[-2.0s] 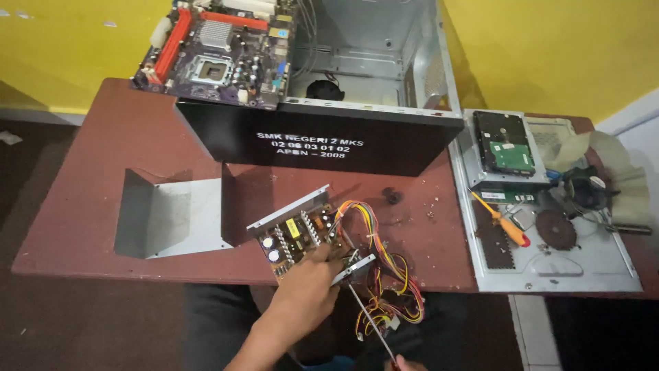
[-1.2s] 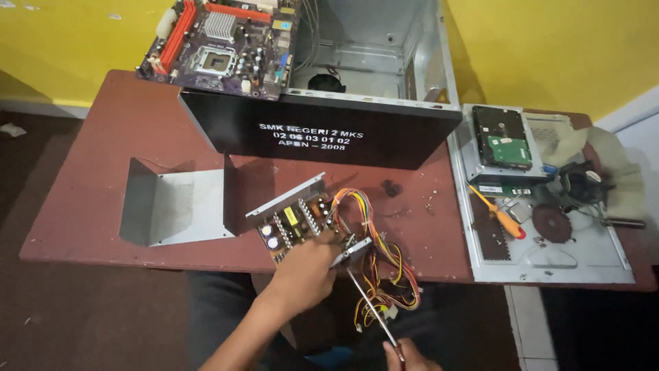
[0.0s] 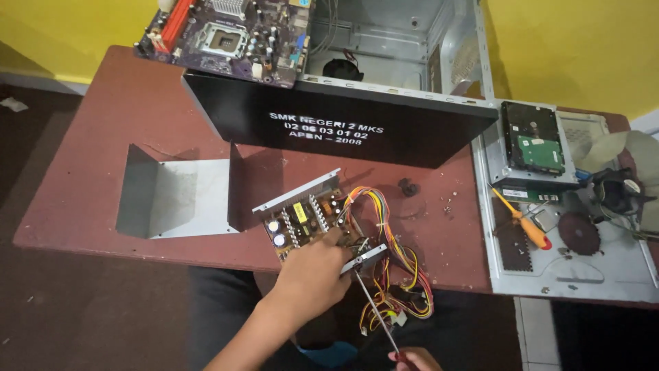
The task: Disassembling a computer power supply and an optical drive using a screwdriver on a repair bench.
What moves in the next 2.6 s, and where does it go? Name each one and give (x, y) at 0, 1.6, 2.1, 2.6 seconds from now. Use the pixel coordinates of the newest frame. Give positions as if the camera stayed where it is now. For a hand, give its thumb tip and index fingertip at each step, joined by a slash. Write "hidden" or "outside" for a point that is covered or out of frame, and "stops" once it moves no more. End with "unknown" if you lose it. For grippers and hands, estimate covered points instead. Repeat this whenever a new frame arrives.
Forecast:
right hand: (392, 348)/(390, 352) (389, 362)/(397, 358) unknown

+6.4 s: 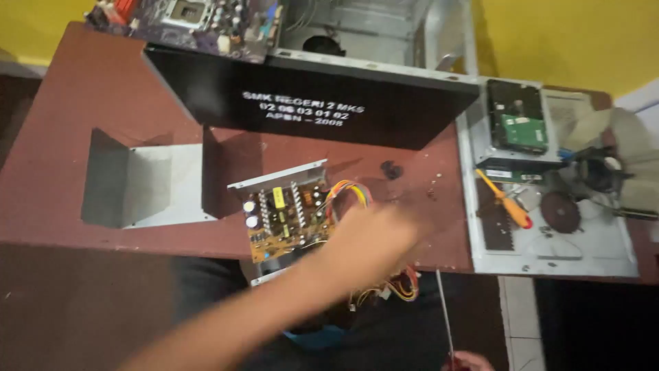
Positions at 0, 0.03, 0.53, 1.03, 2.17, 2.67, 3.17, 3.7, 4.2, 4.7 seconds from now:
left hand: (409, 237)/(403, 244) (408, 221)/(411, 229) (318, 239)/(313, 199) (271, 278)/(264, 261) (310, 268)/(315, 251) (315, 268)/(319, 247) (317, 265)/(323, 245) (321, 262)/(325, 241) (322, 260)/(327, 239) (316, 263)/(316, 237)

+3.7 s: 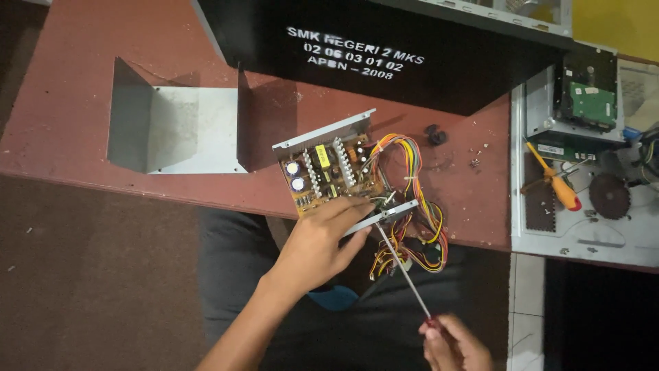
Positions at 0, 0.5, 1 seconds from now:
right hand: (432, 329)/(422, 337) (429, 328)/(436, 325) (420, 328)/(437, 315)

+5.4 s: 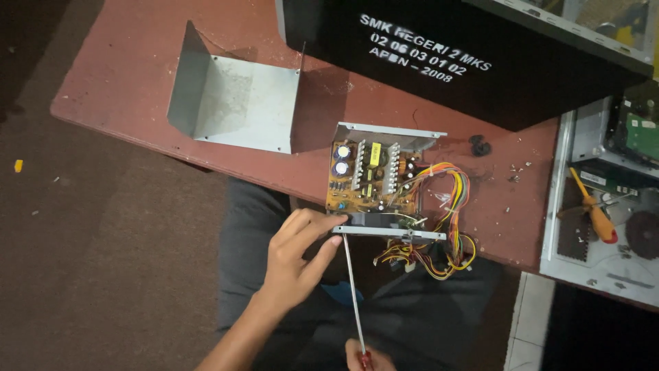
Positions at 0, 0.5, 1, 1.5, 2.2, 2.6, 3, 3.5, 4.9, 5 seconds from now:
open power supply unit with colored wires: (381, 180) (396, 184) (401, 180) (401, 182) (404, 182) (402, 181) (402, 181) (401, 192) stops
long screwdriver with red handle: (356, 309) (383, 320) (386, 318) (371, 320) (362, 318) (361, 317) (360, 315) (366, 338) (513, 330) (464, 327)
left hand: (338, 237)/(345, 219) (364, 244)/(374, 224) (365, 243)/(374, 224) (366, 249)/(373, 225) (364, 240)/(374, 224) (362, 241)/(370, 221) (369, 243)/(368, 221) (364, 239)/(354, 213) (567, 183)/(557, 168) (562, 181)/(528, 172)
right hand: (363, 340)/(356, 359) (387, 357)/outside (392, 361)/outside outside/(366, 370) (373, 368)/(345, 362) (367, 364)/(342, 369) (357, 360)/(340, 358) outside (491, 369)/(480, 352) outside/(451, 351)

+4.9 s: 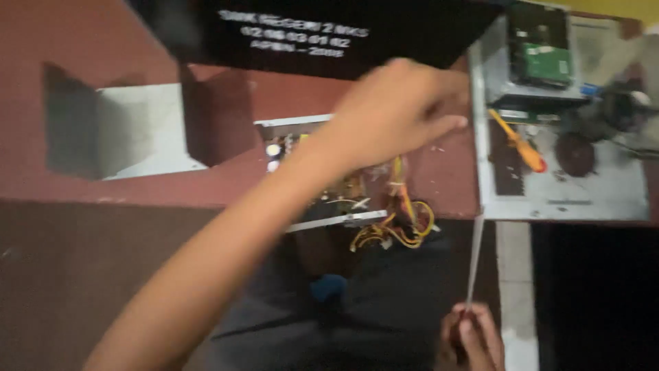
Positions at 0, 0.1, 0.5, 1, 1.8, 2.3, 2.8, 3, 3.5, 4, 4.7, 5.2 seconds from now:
open power supply unit with colored wires: (317, 173) (317, 173) (312, 170) (314, 170) (309, 169) (311, 170) (309, 169) (305, 167) (297, 168) (296, 160) stops
long screwdriver with red handle: (473, 278) (428, 289) (332, 293) (321, 287) (349, 281) (353, 284) (350, 286) (357, 284) (370, 281) (368, 273) (357, 268) (360, 266)
left hand: (453, 125)/(444, 113) (411, 126)/(397, 125) (266, 238)/(268, 210) (273, 231)/(275, 209) (285, 229)/(278, 208) (286, 229)/(279, 209) (287, 230)/(279, 209) (290, 233)/(281, 214) (298, 240)/(288, 202) (307, 229)/(299, 195) (311, 216)/(314, 186) (313, 215)/(313, 187)
right hand: (458, 321)/(448, 308) (435, 334)/(421, 314) (339, 325)/(335, 330) (327, 318)/(323, 323) (350, 314)/(345, 323) (354, 319)/(346, 323) (364, 310)/(354, 327) (368, 305)/(353, 321) (382, 303)/(364, 311) (383, 294)/(368, 310) (360, 297)/(365, 299) (363, 292)/(363, 295)

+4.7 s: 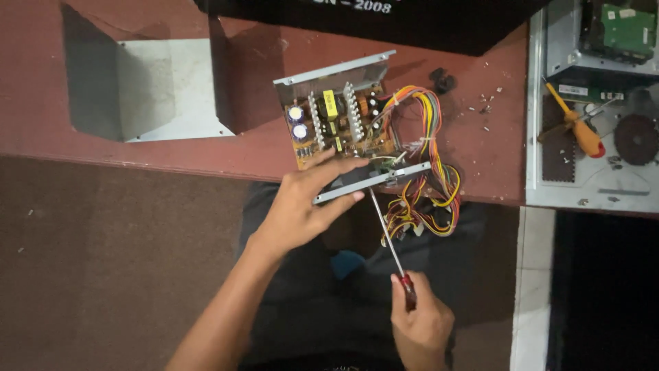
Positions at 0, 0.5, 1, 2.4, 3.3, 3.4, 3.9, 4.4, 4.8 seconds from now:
open power supply unit with colored wires: (343, 128) (345, 129) (346, 129) (347, 131) (349, 135) (349, 135) (350, 129) (350, 129) (349, 140)
long screwdriver with red handle: (392, 249) (396, 248) (405, 249) (388, 252) (370, 268) (375, 273) (513, 295) (505, 281) (546, 226)
small silver screw: hidden hidden hidden hidden (366, 202) (367, 204) (499, 284) hidden hidden
left hand: (362, 194)/(366, 162) (362, 194)/(365, 163) (364, 195)/(368, 164) (361, 203)/(353, 165) (366, 198)/(376, 198) (362, 199)/(374, 200) (490, 284)/(485, 281) (503, 118)/(501, 115) (360, 189)/(337, 186)
right hand: (396, 280)/(400, 282) (398, 274)/(398, 278) (412, 275)/(423, 276) (382, 284)/(390, 283) (368, 302)/(361, 295) (375, 307)/(367, 300) (498, 324)/(492, 316) (496, 314)/(490, 303) (529, 268)/(521, 256)

